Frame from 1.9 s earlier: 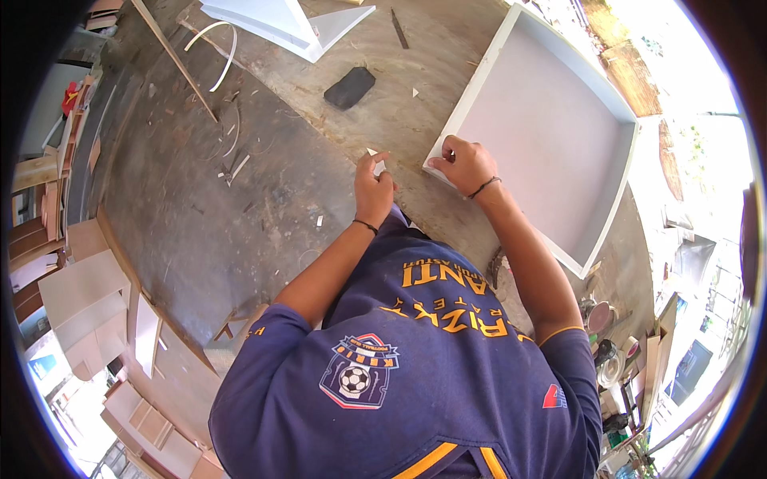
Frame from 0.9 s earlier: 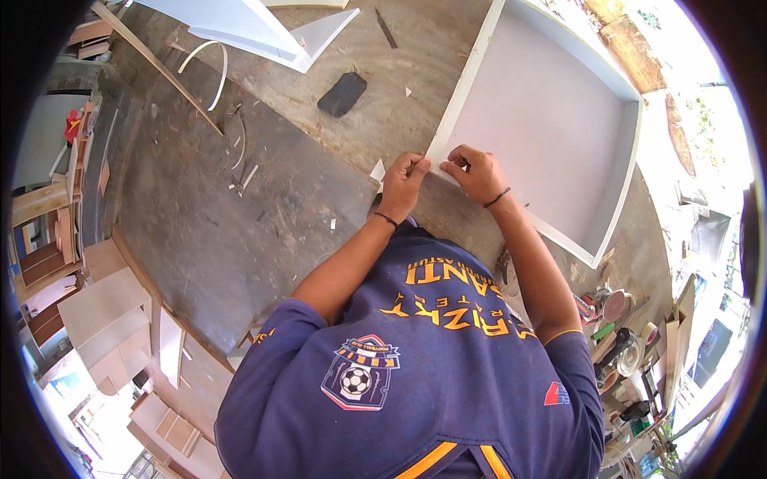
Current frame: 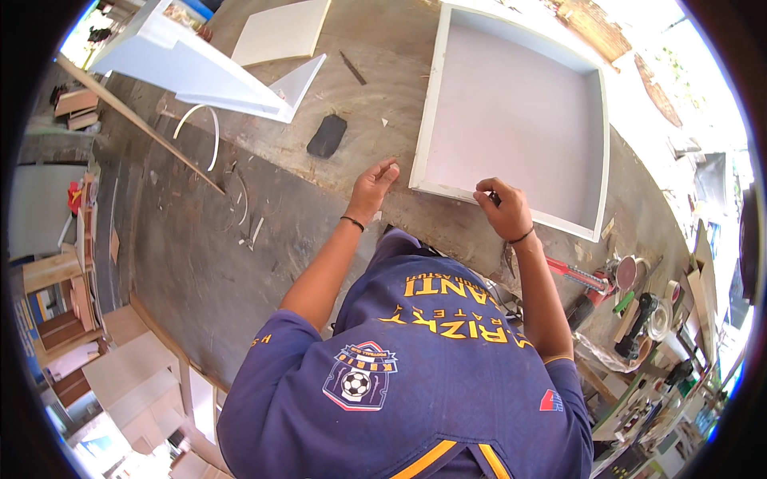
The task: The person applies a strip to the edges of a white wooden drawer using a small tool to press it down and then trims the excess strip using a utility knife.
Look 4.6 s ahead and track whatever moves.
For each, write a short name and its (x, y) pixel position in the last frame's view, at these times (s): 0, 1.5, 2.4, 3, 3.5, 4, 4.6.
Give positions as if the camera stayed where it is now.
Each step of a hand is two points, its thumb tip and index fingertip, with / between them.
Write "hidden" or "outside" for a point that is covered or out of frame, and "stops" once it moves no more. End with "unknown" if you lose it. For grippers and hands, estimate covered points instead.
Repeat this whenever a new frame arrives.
white wooden drawer: (513, 120) (505, 101) (482, 92) (474, 108) (487, 97) (475, 99) (472, 86)
flat metal blade: (494, 198) (505, 189) (507, 195) (507, 199) hidden hidden (438, 183)
left hand: (401, 174)/(400, 165) (416, 181)/(426, 144) (388, 130)/(395, 124) (371, 112)/(382, 108) (382, 119)/(377, 109) (348, 218)/(347, 209) (407, 187)/(410, 148)
right hand: (477, 196)/(480, 188) (491, 179)/(512, 171) (541, 202)/(552, 207) (497, 196)/(515, 180) (482, 188)/(496, 181) (447, 193)/(454, 173) (425, 193)/(431, 181)

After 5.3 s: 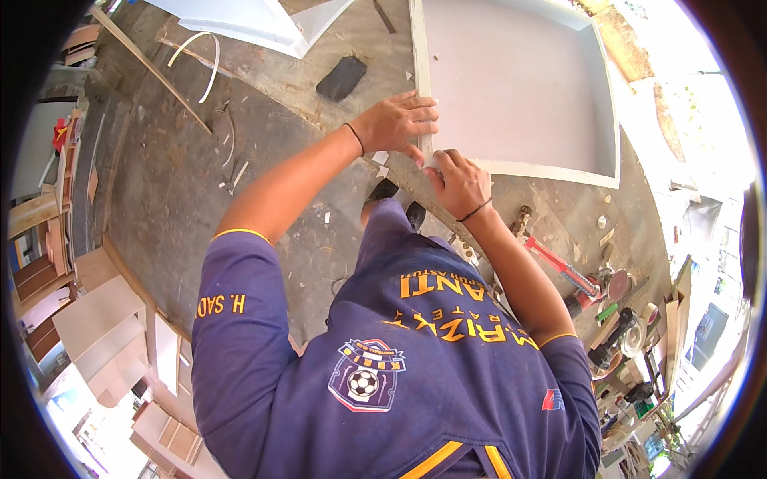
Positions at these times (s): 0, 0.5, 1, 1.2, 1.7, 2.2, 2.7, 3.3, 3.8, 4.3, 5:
flat metal blade: (436, 171) (441, 175) (443, 180) (442, 179) hidden hidden hidden (442, 177) (467, 202) (423, 175) (411, 166)
left hand: (420, 162)/(433, 128) (417, 168)/(432, 143) (419, 167)/(434, 144) (419, 169)/(435, 146) (422, 168)/(433, 145) (423, 166)/(436, 147) (422, 168)/(436, 146) (417, 164)/(435, 146) (444, 218)/(444, 186) (414, 197)/(413, 187) (400, 177)/(397, 175)
right hand: (430, 171)/(437, 159) (428, 175)/(437, 162) (428, 176)/(440, 158) (428, 175)/(440, 158) (434, 175)/(441, 160) (436, 174)/(442, 160) (430, 173)/(439, 159) (430, 171)/(440, 156) (492, 166)/(473, 147) (467, 198)/(472, 170) (440, 155)/(436, 148)

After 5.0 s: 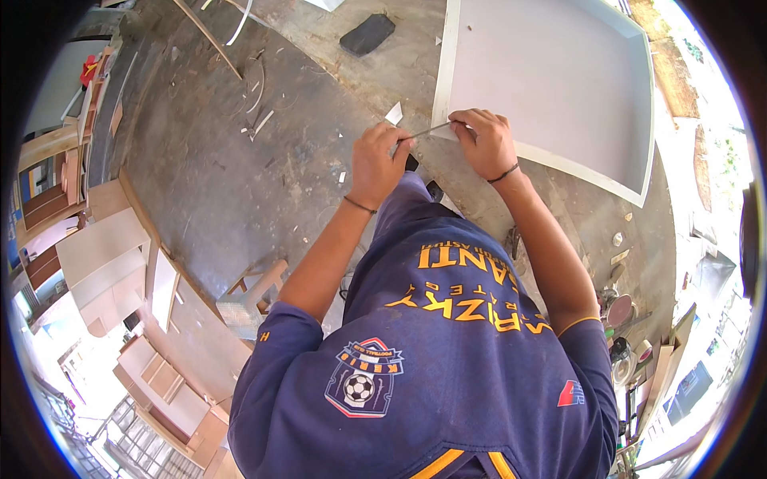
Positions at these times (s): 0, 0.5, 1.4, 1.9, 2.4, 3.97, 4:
right hand: (458, 126)/(455, 118) (457, 123)/(455, 120) (457, 123)/(450, 119) (462, 114)/(456, 108) (462, 123)/(453, 104) (540, 218)/(540, 211) (541, 223)/(541, 216)

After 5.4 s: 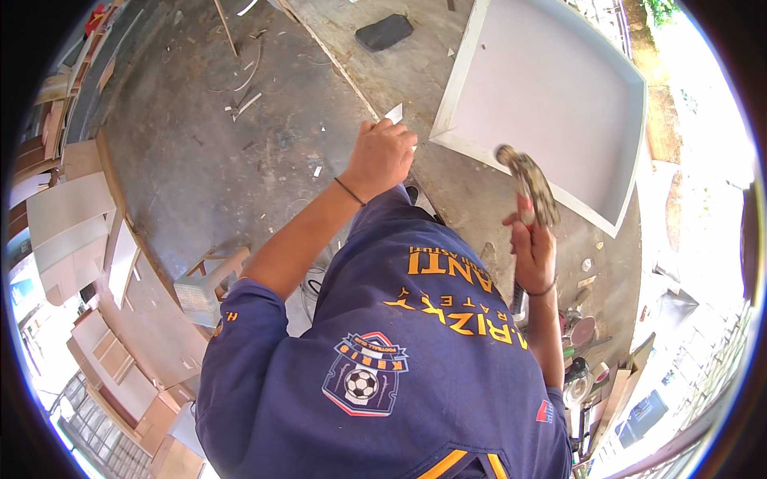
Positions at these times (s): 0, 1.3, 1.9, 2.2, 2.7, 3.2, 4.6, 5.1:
red-handled claw hammer: (526, 222) (473, 180) (471, 178) (472, 175) (488, 174) (472, 179) (553, 280) (553, 280)
left hand: (410, 150)/(409, 146) (412, 150)/(410, 149) (412, 151)/(411, 149) (413, 149)/(411, 148) (413, 151)/(412, 149) (413, 150)/(412, 149) (468, 216)/(468, 210) (429, 140)/(430, 127)
right hand: (515, 224)/(513, 209) (471, 183)/(479, 164) (470, 184)/(478, 160) (472, 181)/(481, 162) (484, 175)/(496, 173) (466, 183)/(476, 172) (501, 210)/(497, 191) (509, 207)/(497, 196)

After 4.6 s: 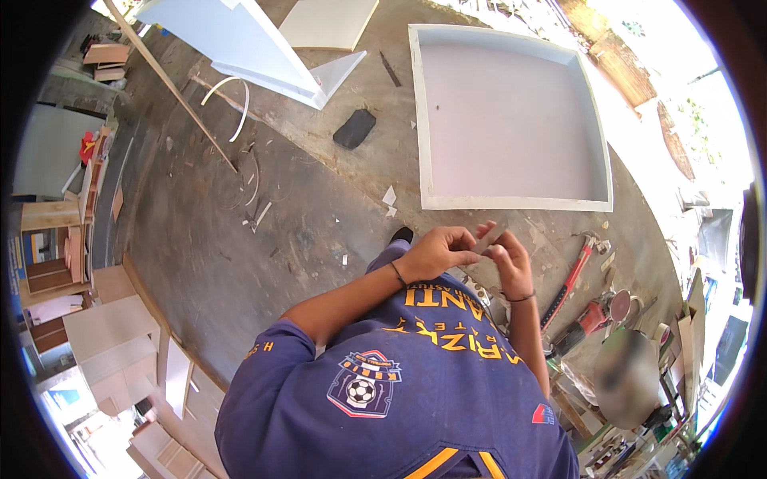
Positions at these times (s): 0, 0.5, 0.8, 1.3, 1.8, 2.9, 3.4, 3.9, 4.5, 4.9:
flat metal blade: (489, 238) (499, 242) (479, 259) (481, 260) (479, 259) (476, 252) (473, 251) (475, 258) (461, 247) (451, 227)
left hand: (473, 257)/(473, 252) (423, 206)/(420, 196) (426, 211)/(421, 204) (428, 216)/(426, 205) (430, 215)/(426, 207) (429, 209)/(423, 206) (429, 207)/(425, 208) (423, 208)/(420, 209) (414, 213)/(414, 216) (416, 213)/(416, 208)
right hand: (500, 240)/(492, 226) (505, 235)/(493, 230) (485, 252)/(474, 247) (486, 253)/(476, 246) (485, 251)/(475, 246) (478, 244)/(470, 240) (474, 244)/(466, 239) (476, 250)/(469, 246) (459, 239)/(453, 237) (437, 220)/(439, 222)

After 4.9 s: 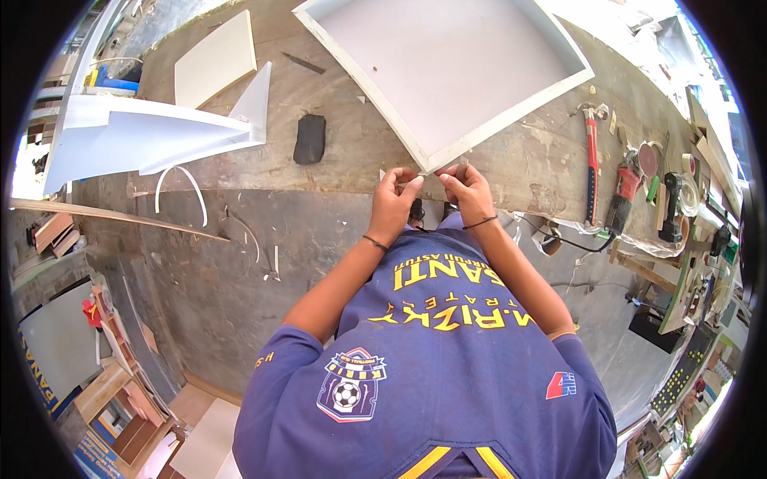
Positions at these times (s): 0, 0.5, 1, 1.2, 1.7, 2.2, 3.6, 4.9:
flat metal blade: (459, 175) (457, 162) (459, 160) (458, 162) (451, 186) (432, 187) (426, 187) (419, 190)
left hand: (418, 181)/(414, 176) (428, 175)/(426, 166) (425, 165)/(424, 160) (428, 157)/(426, 156) (429, 153)/(427, 150) stops
right hand: (442, 176)/(444, 176) (434, 165)/(442, 164) (438, 163)/(445, 161) (439, 166)/(443, 163) (443, 180)/(435, 176) (429, 180)/(428, 176) (425, 180)/(428, 184) (421, 173)/(423, 181)

